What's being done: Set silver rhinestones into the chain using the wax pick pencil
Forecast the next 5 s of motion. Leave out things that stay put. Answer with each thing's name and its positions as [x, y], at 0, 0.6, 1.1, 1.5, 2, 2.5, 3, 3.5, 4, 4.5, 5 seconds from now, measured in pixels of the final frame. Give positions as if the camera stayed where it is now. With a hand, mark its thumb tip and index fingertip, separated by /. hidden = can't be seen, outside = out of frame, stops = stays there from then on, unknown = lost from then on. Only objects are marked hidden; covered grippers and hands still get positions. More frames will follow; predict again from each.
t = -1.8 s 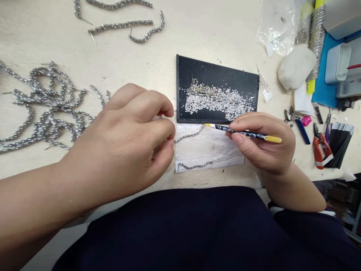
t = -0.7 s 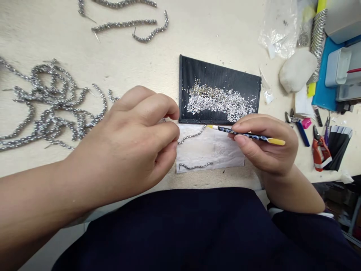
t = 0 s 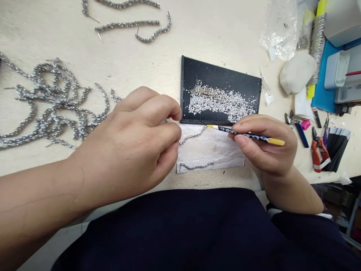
left hand: [173, 140]/[169, 145] [177, 140]/[171, 145] [180, 142]/[171, 148] [180, 144]/[173, 151] [182, 147]/[174, 152] [181, 145]/[174, 150] [179, 142]/[168, 146] [177, 141]/[169, 146] [176, 138]/[170, 144] stops
right hand: [231, 138]/[231, 133] [230, 139]/[230, 134] [234, 138]/[233, 135] [230, 138]/[229, 135] [231, 138]/[231, 137] [232, 140]/[231, 135] [233, 141]/[232, 136] [233, 141]/[232, 137] [233, 141]/[232, 138] [236, 143]/[233, 145] [233, 141]/[231, 138]

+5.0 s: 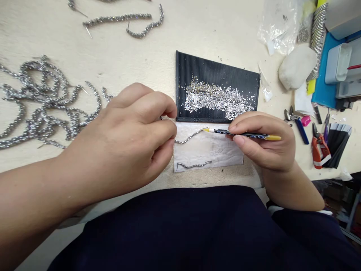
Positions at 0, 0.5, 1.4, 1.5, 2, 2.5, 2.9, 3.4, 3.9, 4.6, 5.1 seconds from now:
wax pick pencil with yellow ends: [242, 134] [246, 132] [254, 125] [250, 130] [258, 119] [243, 141] [236, 143] [258, 122] [247, 137] [240, 141] [238, 140]
right hand: [230, 138]/[229, 136] [233, 135]/[233, 132] [241, 126]/[240, 125] [236, 132]/[237, 130] [245, 118]/[245, 114] [231, 144]/[230, 143] [227, 145]/[224, 149] [247, 122]/[246, 121] [233, 140]/[233, 140] [231, 145]/[225, 151] [230, 144]/[226, 147]

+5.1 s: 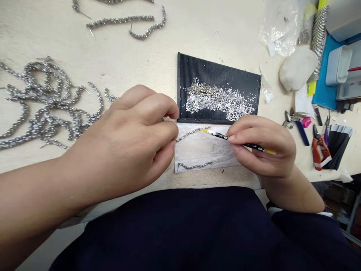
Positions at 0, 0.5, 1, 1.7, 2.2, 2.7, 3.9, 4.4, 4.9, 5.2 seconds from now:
wax pick pencil with yellow ends: [239, 142] [236, 141] [251, 126] [234, 141] [234, 140] [230, 140] [230, 140] [242, 140] [224, 146] [224, 145]
right hand: [231, 145]/[227, 148] [230, 142]/[226, 147] [240, 127]/[240, 127] [226, 145]/[223, 148] [228, 144]/[223, 149] [223, 145]/[219, 146] [224, 146]/[222, 146] [230, 143]/[230, 145] [216, 149]/[215, 152] [216, 151]/[214, 153]

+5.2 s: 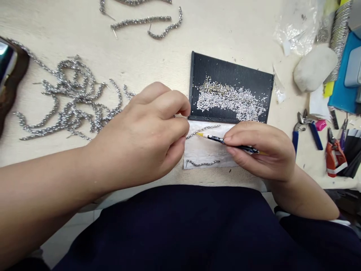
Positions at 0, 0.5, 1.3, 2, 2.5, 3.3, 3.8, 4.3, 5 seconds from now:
wax pick pencil with yellow ends: [233, 144] [235, 144] [235, 144] [234, 145] [233, 143] [242, 142] [230, 144] [230, 145] [262, 136]
right hand: [225, 149]/[223, 151] [227, 149]/[226, 152] [226, 149]/[225, 152] [226, 149]/[223, 152] [226, 148]/[223, 151] [235, 146]/[232, 148] [223, 150]/[221, 151] [223, 149]/[219, 151] [250, 134]/[250, 141]

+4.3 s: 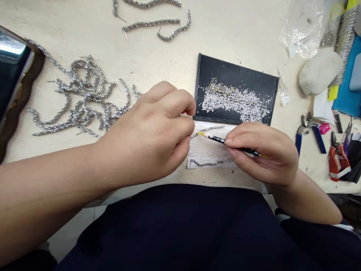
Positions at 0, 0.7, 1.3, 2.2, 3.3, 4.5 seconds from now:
wax pick pencil with yellow ends: [234, 145] [266, 137] [277, 125] [262, 136] [260, 137] [267, 130]
right hand: [227, 150]/[223, 152] [254, 136]/[254, 142] [266, 123]/[268, 128] [251, 136]/[250, 143] [248, 136]/[247, 142] [253, 131]/[256, 132]

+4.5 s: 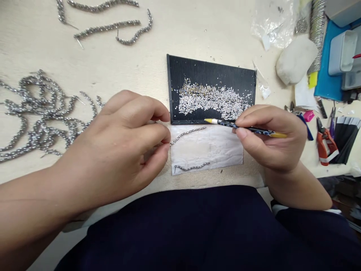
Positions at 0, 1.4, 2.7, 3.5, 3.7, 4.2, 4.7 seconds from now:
wax pick pencil with yellow ends: [245, 128] [234, 134] stops
right hand: [234, 130]/[235, 131] [226, 135]/[224, 142] [227, 136]/[224, 141] stops

